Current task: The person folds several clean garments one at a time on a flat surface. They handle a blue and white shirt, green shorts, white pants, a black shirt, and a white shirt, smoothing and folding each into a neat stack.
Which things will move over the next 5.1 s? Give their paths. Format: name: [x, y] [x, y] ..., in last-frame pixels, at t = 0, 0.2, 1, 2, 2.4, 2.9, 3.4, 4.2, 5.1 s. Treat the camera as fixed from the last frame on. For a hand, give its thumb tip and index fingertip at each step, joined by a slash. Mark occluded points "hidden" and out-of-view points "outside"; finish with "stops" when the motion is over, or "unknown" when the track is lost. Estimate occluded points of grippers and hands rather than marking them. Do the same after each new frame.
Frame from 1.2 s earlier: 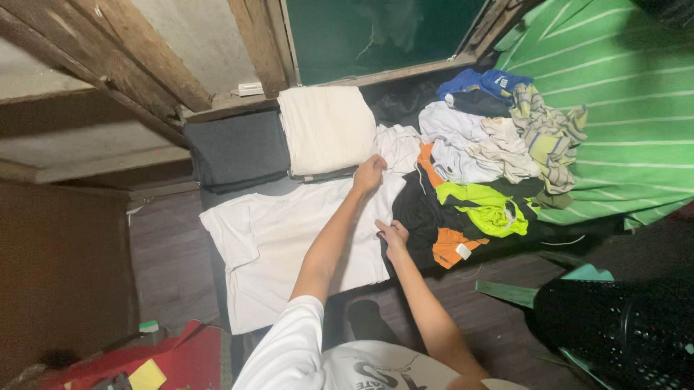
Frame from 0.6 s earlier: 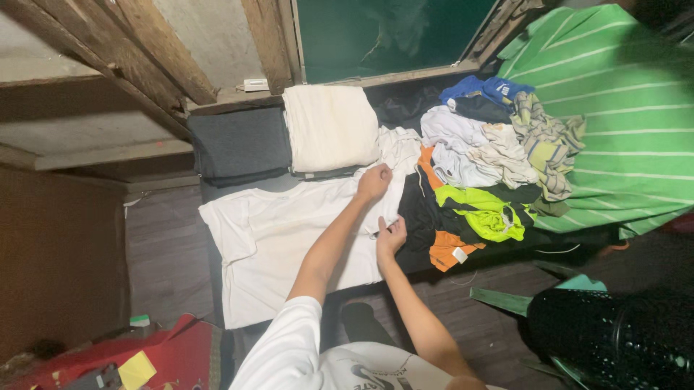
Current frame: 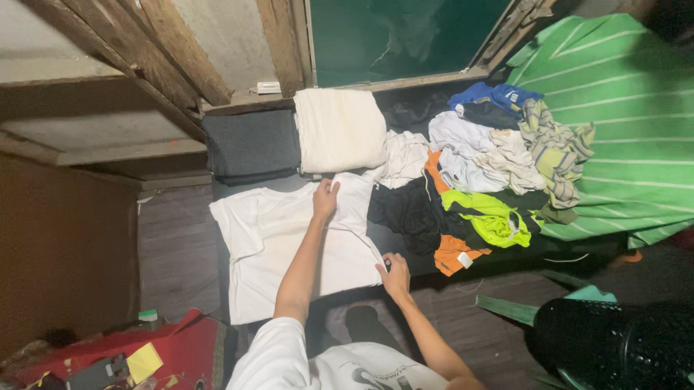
white T-shirt with orange and blue print: [299, 245] [297, 246] [289, 248] [266, 257] [292, 275] [334, 235] [337, 229] [284, 242] [276, 249]
left hand: [340, 180]/[333, 180] [339, 193]/[328, 191] [332, 178]/[326, 178] [214, 217]/[202, 213] [198, 242]/[188, 244] [222, 290]/[203, 289] [258, 242]/[235, 222] [226, 247]/[240, 238] [234, 302]/[214, 282]
right hand: [376, 264]/[384, 254] [377, 258]/[386, 261] [357, 305]/[360, 281] [268, 325]/[281, 314] [332, 338]/[336, 321] [403, 185]/[413, 180] [422, 222]/[439, 223] [316, 204]/[325, 203] [310, 261]/[316, 260]

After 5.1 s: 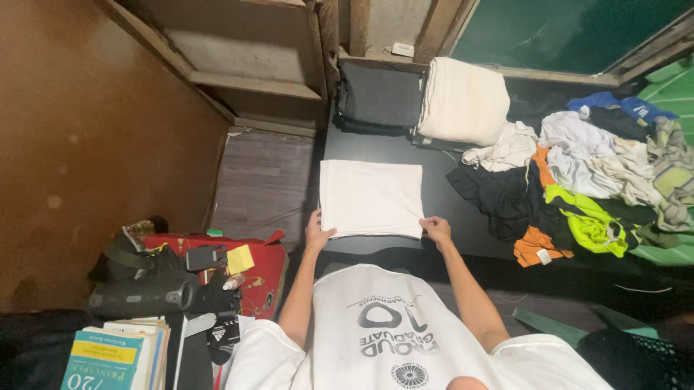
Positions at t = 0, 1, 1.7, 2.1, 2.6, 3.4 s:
white T-shirt with orange and blue print: [371, 199] [333, 202] [373, 222] [388, 104] [389, 90] [389, 90]
crumpled cream garment: [629, 171] [629, 171] [629, 171] [629, 171] [629, 171] [679, 183]
left hand: [338, 230]/[323, 207] [337, 234]/[335, 240] [341, 200]/[337, 203] [345, 74]/[344, 73] [354, 75]/[351, 76] [575, 157]/[564, 168]
right hand: [416, 216]/[419, 217] [330, 175]/[334, 165] [393, 221]/[390, 224] [425, 105]/[423, 104] [447, 150]/[443, 150] outside

